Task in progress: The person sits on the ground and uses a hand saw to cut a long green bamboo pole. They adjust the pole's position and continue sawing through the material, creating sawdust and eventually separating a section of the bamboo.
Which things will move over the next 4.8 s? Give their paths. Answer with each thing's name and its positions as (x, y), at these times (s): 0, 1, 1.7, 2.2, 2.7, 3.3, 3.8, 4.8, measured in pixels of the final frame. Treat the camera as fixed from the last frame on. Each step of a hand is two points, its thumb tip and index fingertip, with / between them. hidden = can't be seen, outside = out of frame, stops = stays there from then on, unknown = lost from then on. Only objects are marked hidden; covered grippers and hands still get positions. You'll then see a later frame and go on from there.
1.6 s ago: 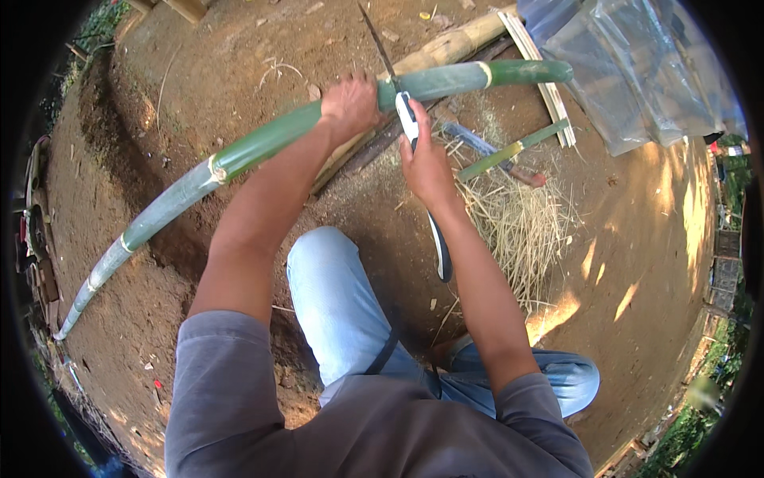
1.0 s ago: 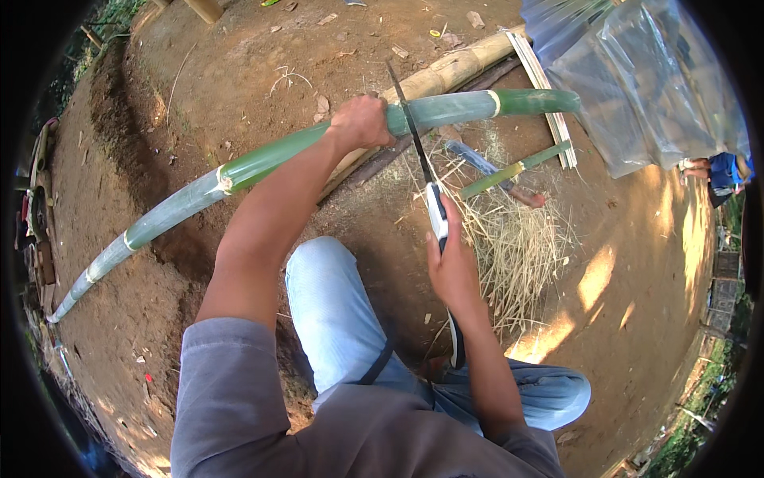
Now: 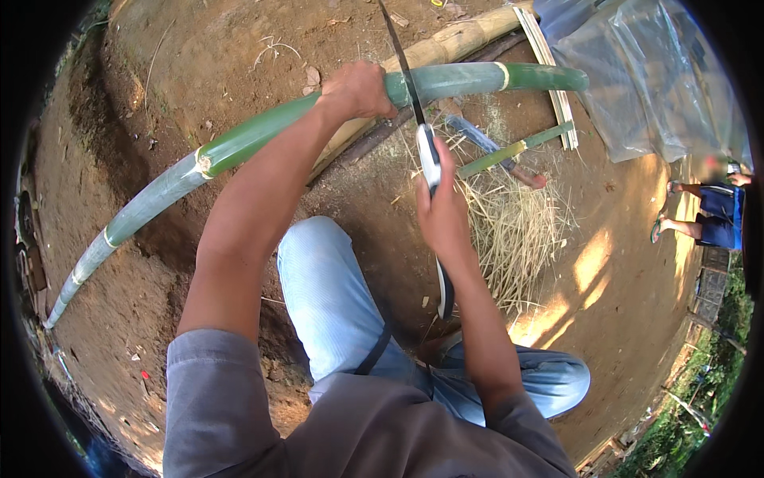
long green bamboo pole: (245, 140) (408, 78) (404, 78) (243, 130) (238, 134) (247, 137) stops
hand saw with white and black handle: (429, 155) (389, 122) (464, 194) (464, 194) (464, 194) (464, 194) (492, 203) (428, 134)
left hand: (386, 113)/(368, 93) (363, 97)/(355, 79) (364, 96)/(356, 74) (385, 107)/(366, 86) (385, 106)/(366, 81) (384, 115)/(365, 83) (383, 117)/(365, 85) (387, 111)/(370, 87)
right hand: (421, 190)/(441, 147) (388, 159)/(413, 116) (483, 230)/(510, 221) (702, 314)/(699, 332) (681, 299)/(683, 314) (450, 207)/(468, 203) (477, 218)/(496, 196) (419, 167)/(438, 128)

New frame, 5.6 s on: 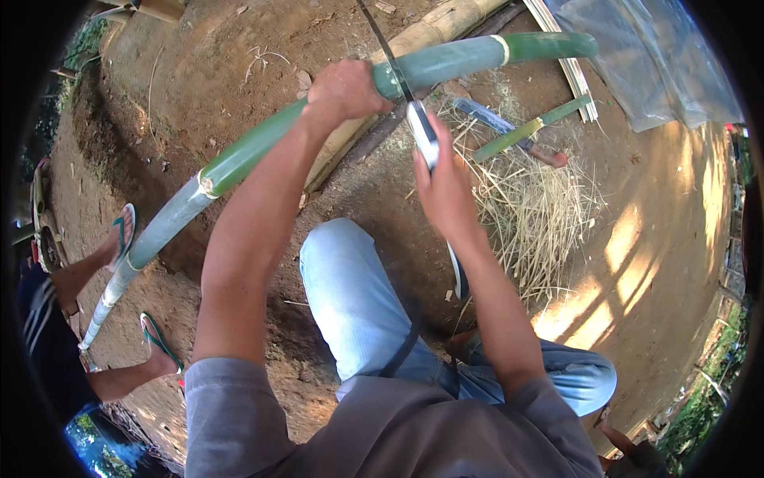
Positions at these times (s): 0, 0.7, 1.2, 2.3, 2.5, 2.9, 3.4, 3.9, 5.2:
long green bamboo pole: (243, 157) (242, 165) (243, 163) (260, 160) (258, 162) (245, 163) (263, 167) (264, 175) (264, 173)
hand saw with white and black handle: (424, 134) (459, 233) (436, 191) (493, 115) (588, 193) (557, 239) (522, 220) (505, 207) (441, 199)
left hand: (385, 106)/(360, 86) (380, 111)/(354, 82) (379, 110)/(357, 81) (384, 113)/(363, 79) (391, 117)/(365, 79) (375, 123)/(355, 88) (379, 126)/(368, 95) (380, 124)/(370, 100) (382, 96)/(359, 93)
right hand: (420, 168)/(438, 125) (442, 232)/(460, 188) (431, 212)/(450, 169) (485, 161)/(493, 103) (561, 216)/(583, 162) (537, 254)/(566, 207) (508, 239)/(525, 204) (494, 221)/(513, 187) (432, 216)/(448, 171)

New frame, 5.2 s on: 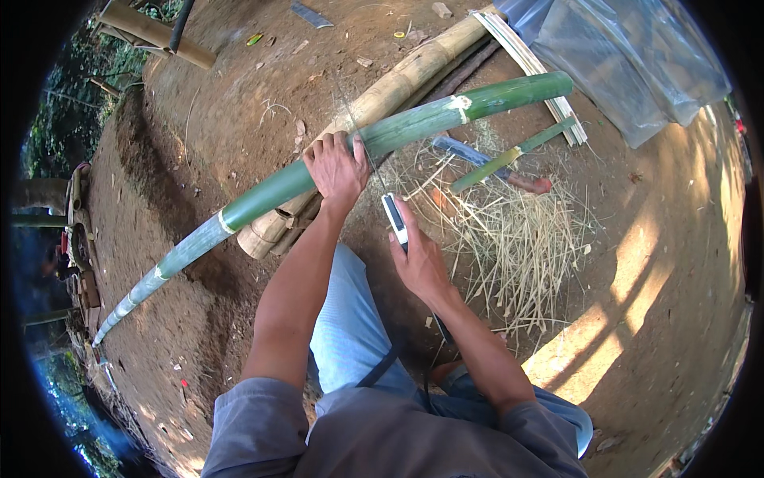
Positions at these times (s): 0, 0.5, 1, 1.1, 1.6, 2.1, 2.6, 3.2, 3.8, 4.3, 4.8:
hand saw with white and black handle: (395, 220) (396, 220) (396, 221) (395, 222) (398, 227) (393, 215) (391, 217) (389, 192) (412, 212) (412, 211) (423, 227)
left hand: (356, 138)/(342, 137) (354, 138)/(343, 135) (354, 139)/(344, 135) (354, 140)/(344, 135) (355, 140)/(345, 136) (356, 138)/(347, 138) (356, 136)/(344, 137) (358, 135)/(347, 135) (355, 133)/(348, 135) (362, 140)/(351, 146) (365, 171)/(354, 148)
right hand: (394, 237)/(403, 196) (395, 237)/(404, 197) (394, 241)/(403, 200) (394, 242)/(402, 200) (395, 245)/(403, 203) (390, 235)/(400, 192) (390, 242)/(399, 196) (390, 224)/(398, 182) (405, 227)/(419, 185) (408, 225)/(420, 186) (415, 238)/(432, 199)

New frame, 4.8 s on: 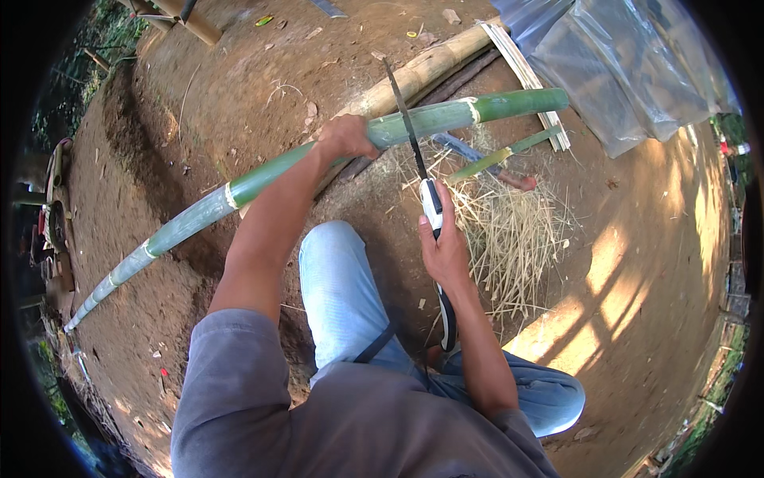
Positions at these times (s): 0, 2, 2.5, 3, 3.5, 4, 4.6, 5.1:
hand saw with white and black handle: (432, 207) (425, 249) (407, 174) (403, 176) (422, 241) (405, 177) (415, 185) (412, 216)
right hand: (425, 217)/(441, 182) (413, 246)/(428, 213) (404, 201)/(415, 165) (404, 203)/(412, 167) (405, 220)/(417, 185) (401, 197)/(415, 163) (409, 199)/(423, 161) (405, 220)/(415, 182)

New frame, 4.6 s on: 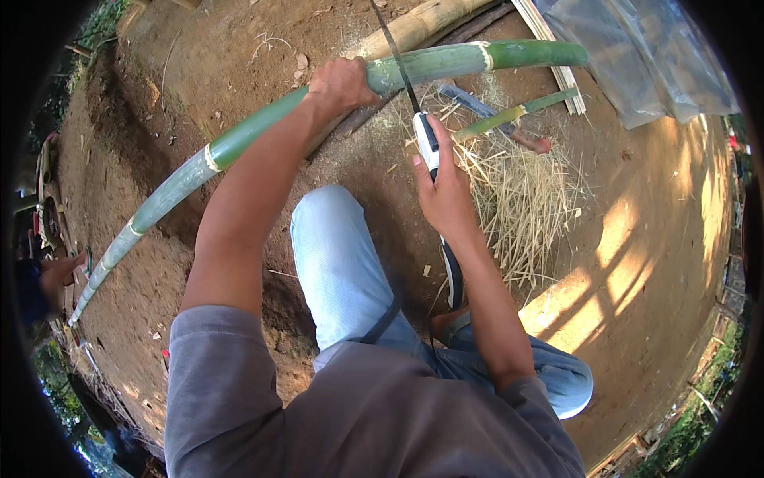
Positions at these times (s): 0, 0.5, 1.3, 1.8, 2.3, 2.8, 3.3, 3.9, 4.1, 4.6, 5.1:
long green bamboo pole: (251, 130) (247, 136) (239, 131) (311, 107) (294, 110) (247, 120) (247, 125) (300, 105) (247, 115) (299, 104) (237, 124)
hand saw with white and black handle: (426, 143) (422, 178) (427, 192) (406, 108) (399, 121) (421, 169) (418, 167) (416, 145) (423, 143) (423, 179) (459, 78)
left hand: (378, 103)/(357, 74) (374, 104)/(352, 81) (368, 96)/(346, 81) (373, 91)/(357, 71) (367, 92)/(352, 72) (368, 95)/(344, 75) (369, 90)/(349, 73) (366, 86)/(346, 70) (369, 85)/(351, 69) (310, 60)/(285, 28) (334, 69)/(311, 31)
right hand: (418, 159)/(435, 116) (413, 183)/(425, 140) (413, 183)/(427, 148) (396, 140)/(410, 103) (397, 153)/(407, 118) (410, 169)/(425, 129) (410, 176)/(426, 140) (429, 192)/(428, 203) (424, 175)/(428, 185) (427, 203)/(430, 203) (478, 136)/(456, 142)

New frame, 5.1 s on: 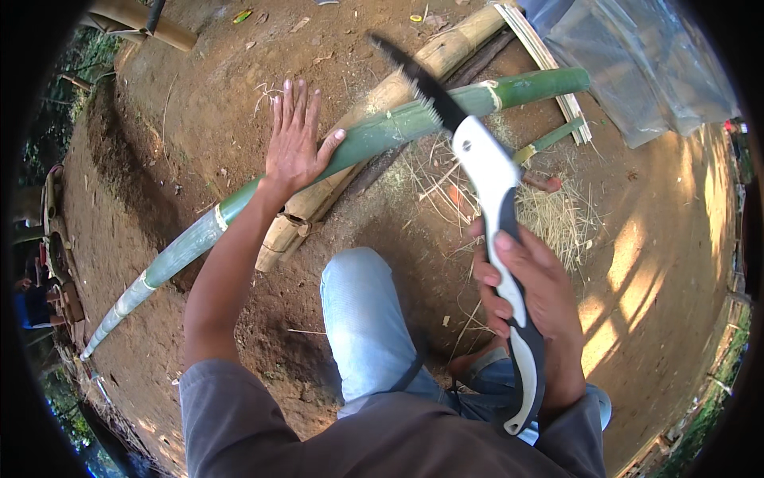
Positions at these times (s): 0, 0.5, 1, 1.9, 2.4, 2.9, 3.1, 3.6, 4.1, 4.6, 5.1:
long green bamboo pole: (248, 195) (266, 204) (266, 207) (267, 188) (271, 195) (274, 204) (271, 202) (271, 202) (272, 197) (268, 199) (268, 203)
hand saw with white and black handle: (486, 165) (513, 211) (454, 200) (459, 203) (448, 199) (433, 204) (427, 195) (441, 224) (426, 173) (436, 206) (465, 263)
left hand: (344, 131)/(316, 87) (358, 179)/(330, 138) (366, 184)/(330, 142) (379, 153)/(360, 116) (384, 160)/(371, 124) (385, 171)/(369, 134) (388, 166)/(364, 138) (387, 166)/(364, 138) (391, 163)/(364, 130) (383, 167)/(362, 130) (385, 166)/(363, 135)
right hand: (507, 236)/(482, 232) (492, 255)/(492, 252) (456, 234)/(456, 233) (460, 235)/(461, 233) (456, 234)/(450, 241) (442, 233)/(447, 235) (439, 230)/(446, 234) (452, 253)/(452, 255) (438, 218)/(441, 220) (449, 250)/(449, 242) (461, 271)/(460, 264)

